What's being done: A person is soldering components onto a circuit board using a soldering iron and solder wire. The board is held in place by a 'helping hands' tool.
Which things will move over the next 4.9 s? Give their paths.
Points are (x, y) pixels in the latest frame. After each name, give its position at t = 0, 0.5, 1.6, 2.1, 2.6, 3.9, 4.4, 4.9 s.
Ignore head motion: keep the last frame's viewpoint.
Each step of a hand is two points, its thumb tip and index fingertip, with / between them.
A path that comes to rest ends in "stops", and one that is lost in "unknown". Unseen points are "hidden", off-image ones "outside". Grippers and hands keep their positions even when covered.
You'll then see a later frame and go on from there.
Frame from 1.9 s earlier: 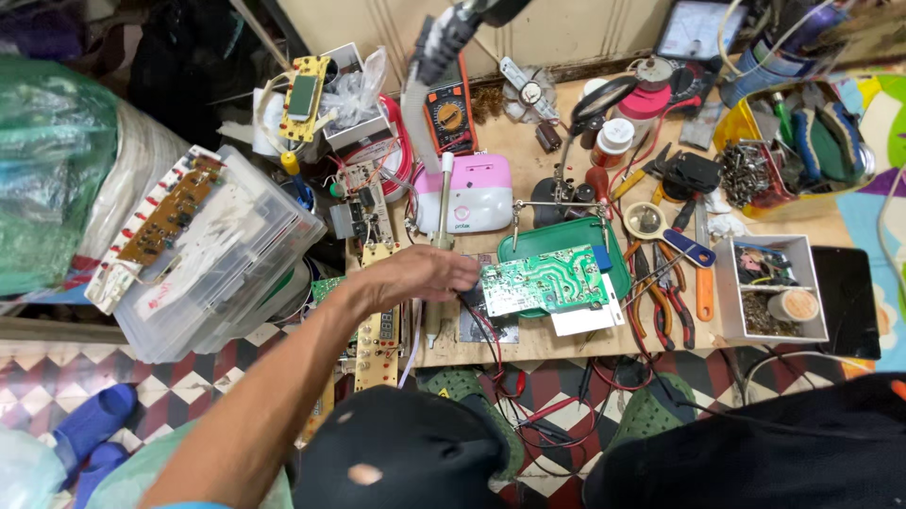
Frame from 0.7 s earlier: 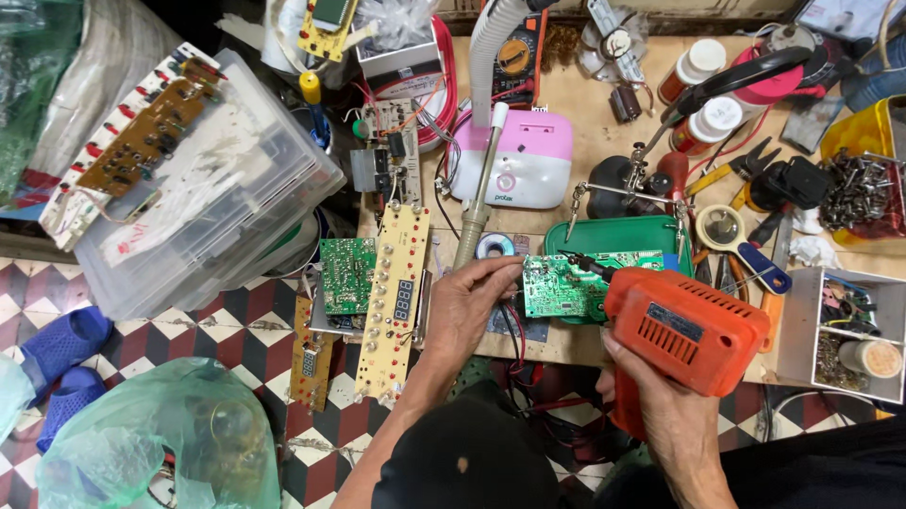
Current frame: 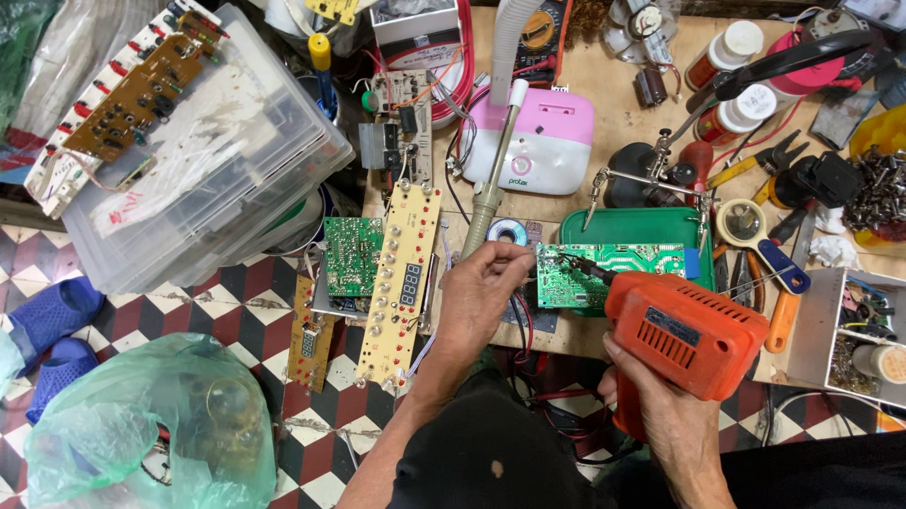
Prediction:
right hand: (612, 339)/(609, 368) (601, 342)/(604, 341) (603, 337)/(602, 369) (603, 335)/(602, 362) (605, 335)/(604, 366) (613, 337)/(610, 351) (609, 338)/(606, 362) (603, 341)/(603, 354)

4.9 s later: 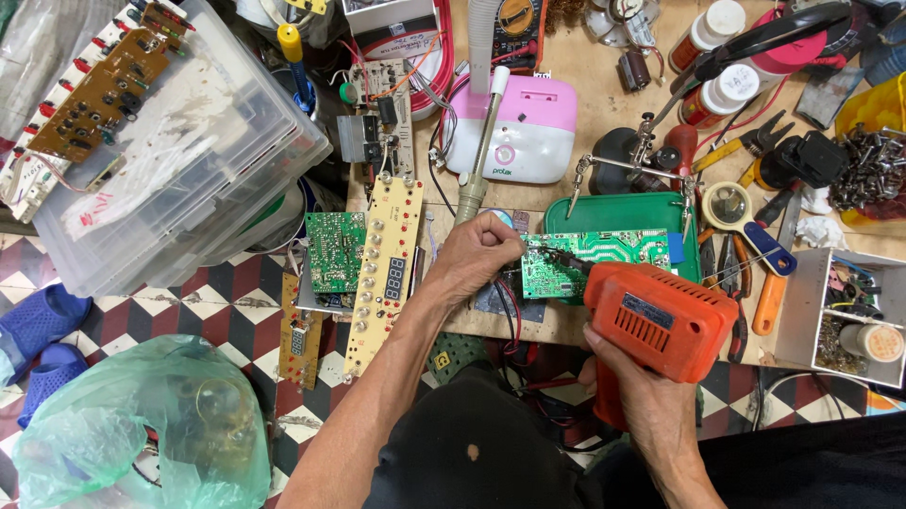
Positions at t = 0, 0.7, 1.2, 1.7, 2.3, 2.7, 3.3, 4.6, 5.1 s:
right hand: (591, 330)/(592, 343) (589, 325)/(591, 353) (588, 327)/(590, 355) (588, 328)/(590, 354) (585, 331)/(589, 356) (587, 328)/(588, 355) (587, 325)/(589, 355) (588, 325)/(588, 363) (583, 336)/(595, 320)

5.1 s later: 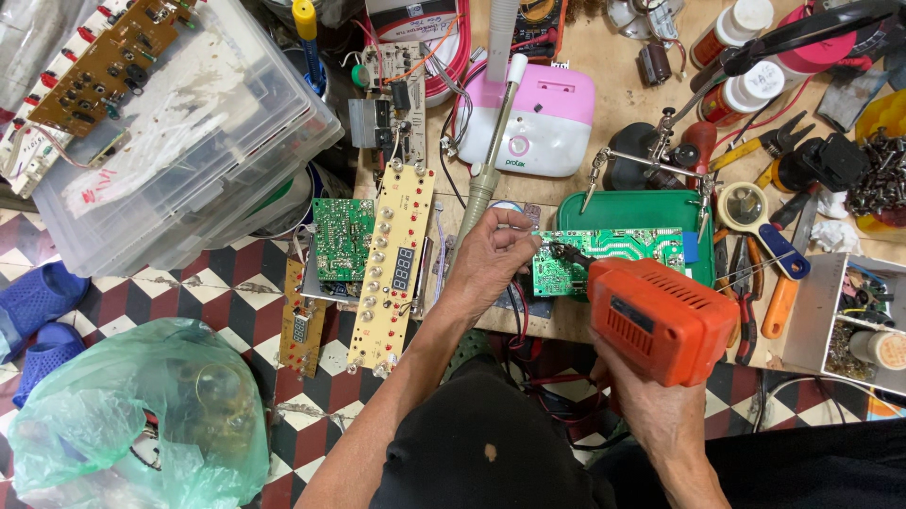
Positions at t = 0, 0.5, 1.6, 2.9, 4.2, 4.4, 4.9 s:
right hand: (594, 332)/(607, 316) (590, 332)/(614, 285) (600, 331)/(597, 348) stops

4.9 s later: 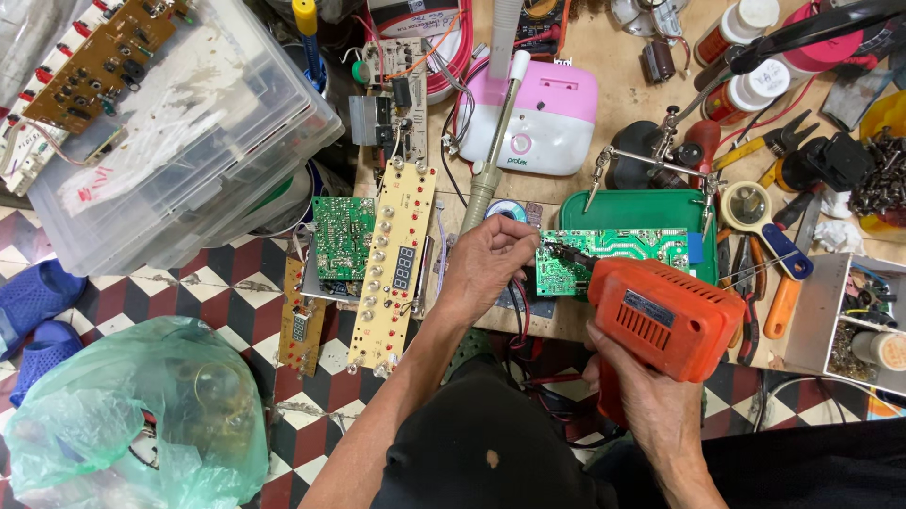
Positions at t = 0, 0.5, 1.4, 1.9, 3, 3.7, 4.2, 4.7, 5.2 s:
right hand: (595, 325)/(593, 351) (596, 324)/(596, 351) (596, 322)/(594, 351) (599, 324)/(595, 349) (593, 332)/(600, 330) (592, 337)/(623, 294) (589, 332)/(613, 286) (594, 329)/(599, 342) (594, 329)/(597, 346)

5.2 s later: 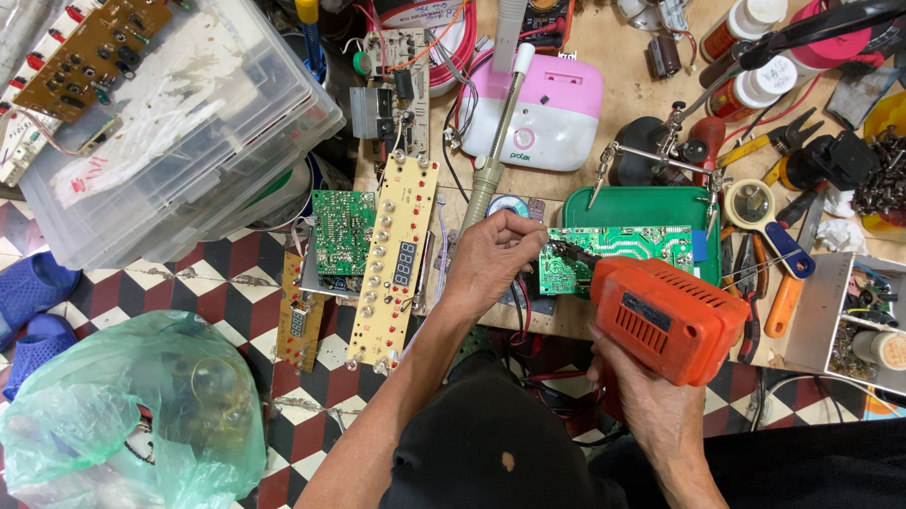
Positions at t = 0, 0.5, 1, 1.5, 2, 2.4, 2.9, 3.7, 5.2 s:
left hand: (544, 236)/(541, 238) (541, 245)/(531, 220) stops
right hand: (598, 328)/(600, 345) (599, 325)/(599, 348) (604, 328)/(597, 342) (601, 328)/(600, 351) (599, 330)/(599, 350) (600, 330)/(598, 348) (599, 333)/(615, 301) (602, 331)/(601, 348) (601, 330)/(621, 290)

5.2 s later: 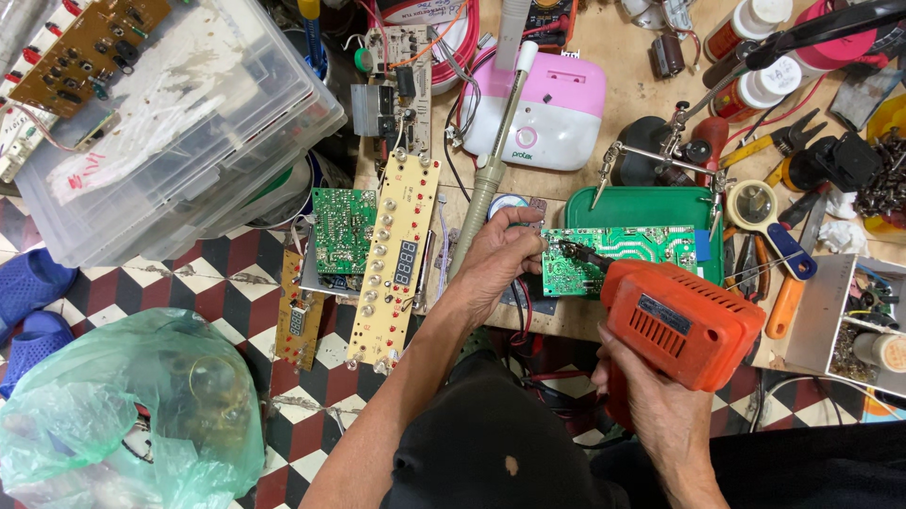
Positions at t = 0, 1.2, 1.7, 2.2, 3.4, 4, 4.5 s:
orange soldering gun: (681, 324) (749, 381) (762, 401) (723, 372) (698, 349) (694, 355) (687, 349)
left hand: (543, 245)/(541, 220) (501, 272)/(497, 249) (502, 282)/(504, 306) (545, 241)/(539, 219) (542, 249)/(539, 253) (551, 251)/(546, 255) (549, 250)/(544, 255)
right hand: (604, 330)/(624, 290) (673, 384)/(660, 383) (682, 401)/(664, 405) (639, 369)/(689, 335) (616, 351)/(657, 299) (618, 358)/(666, 300) (614, 346)/(650, 307)

